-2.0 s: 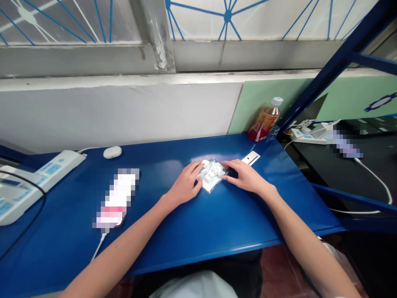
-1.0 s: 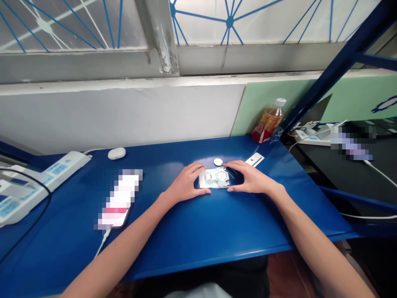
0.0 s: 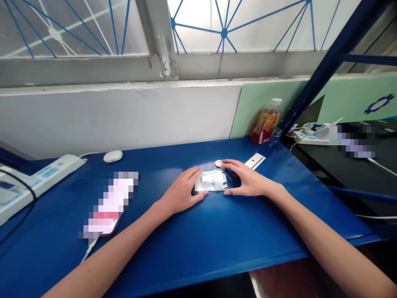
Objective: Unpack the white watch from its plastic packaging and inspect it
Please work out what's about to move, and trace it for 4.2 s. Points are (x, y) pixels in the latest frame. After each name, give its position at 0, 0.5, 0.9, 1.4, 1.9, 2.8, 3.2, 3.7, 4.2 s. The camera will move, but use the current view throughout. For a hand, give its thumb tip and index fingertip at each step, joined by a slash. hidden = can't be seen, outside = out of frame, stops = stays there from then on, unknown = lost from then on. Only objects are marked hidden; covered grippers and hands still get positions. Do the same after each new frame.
left hand: (207, 193)/(204, 172) (206, 192)/(205, 172) (206, 193)/(204, 172) (205, 189)/(207, 174) (200, 185)/(204, 175) (203, 190)/(203, 172) (205, 193)/(203, 172) stops
right hand: (226, 196)/(219, 168) (225, 194)/(218, 165) (226, 195)/(218, 166) (225, 191)/(217, 169) (226, 182)/(218, 179) (225, 192)/(218, 170) (223, 191)/(219, 167) (221, 189)/(217, 172) (223, 184)/(213, 175)

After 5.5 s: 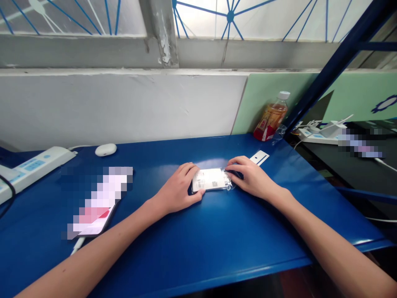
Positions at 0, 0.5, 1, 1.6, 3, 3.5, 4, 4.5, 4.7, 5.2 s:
white wristwatch: hidden hidden (225, 174) (234, 174) (256, 146) (248, 151) (226, 140) (218, 148) stops
clear plastic packaging with white label: (211, 180) (210, 179) (210, 178) (210, 178) (216, 177) (216, 176) (206, 173) stops
left hand: (203, 190)/(203, 172) (205, 192)/(202, 169) (204, 189)/(202, 170) (204, 189)/(202, 168) (212, 183)/(205, 162) (215, 182)/(210, 163) (229, 173)/(233, 183) (224, 175)/(233, 185) (224, 176)/(235, 185) (224, 175)/(236, 186)
right hand: (229, 174)/(224, 173) (229, 186)/(221, 175) (229, 178)/(224, 172) (229, 183)/(224, 172) (254, 144)/(251, 155) (245, 150)/(244, 160) (222, 138)/(210, 143) (222, 142)/(203, 146) (223, 141)/(202, 146) (225, 139)/(202, 147)

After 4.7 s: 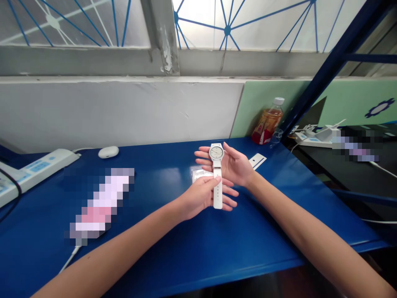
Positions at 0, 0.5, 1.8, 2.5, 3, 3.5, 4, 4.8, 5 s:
left hand: (222, 177)/(233, 186) (222, 177)/(234, 188) (225, 175)/(232, 186) (226, 175)/(232, 186) (226, 175)/(232, 184) (228, 177)/(231, 181) (226, 177)/(235, 184) (233, 186)/(240, 187) (231, 184)/(238, 186)
right hand: (221, 144)/(201, 149) (223, 142)/(201, 150) (223, 142)/(201, 155) (225, 141)/(201, 153) (223, 148)/(202, 154) (226, 143)/(213, 142) (220, 146)/(208, 149) (220, 145)/(205, 148) (222, 142)/(204, 147)

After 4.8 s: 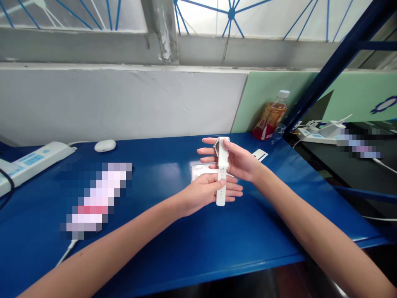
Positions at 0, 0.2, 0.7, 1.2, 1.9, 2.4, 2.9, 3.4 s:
white wristwatch: (221, 148) (222, 147) (222, 146) (223, 147) (221, 150) (219, 154) (221, 159) (220, 160)
left hand: (234, 182)/(240, 183) (232, 180)/(239, 182) (231, 180)/(238, 183) (228, 179)/(237, 182) (229, 178)/(233, 171) (226, 168)/(231, 175) (227, 171)/(230, 178) (225, 173)/(231, 177)
right hand: (220, 140)/(205, 142) (223, 136)/(204, 141) (216, 151)/(203, 147) (218, 145)/(204, 142) (222, 139)/(208, 143) (230, 131)/(204, 147) (234, 128)/(204, 145) (241, 124)/(207, 142)

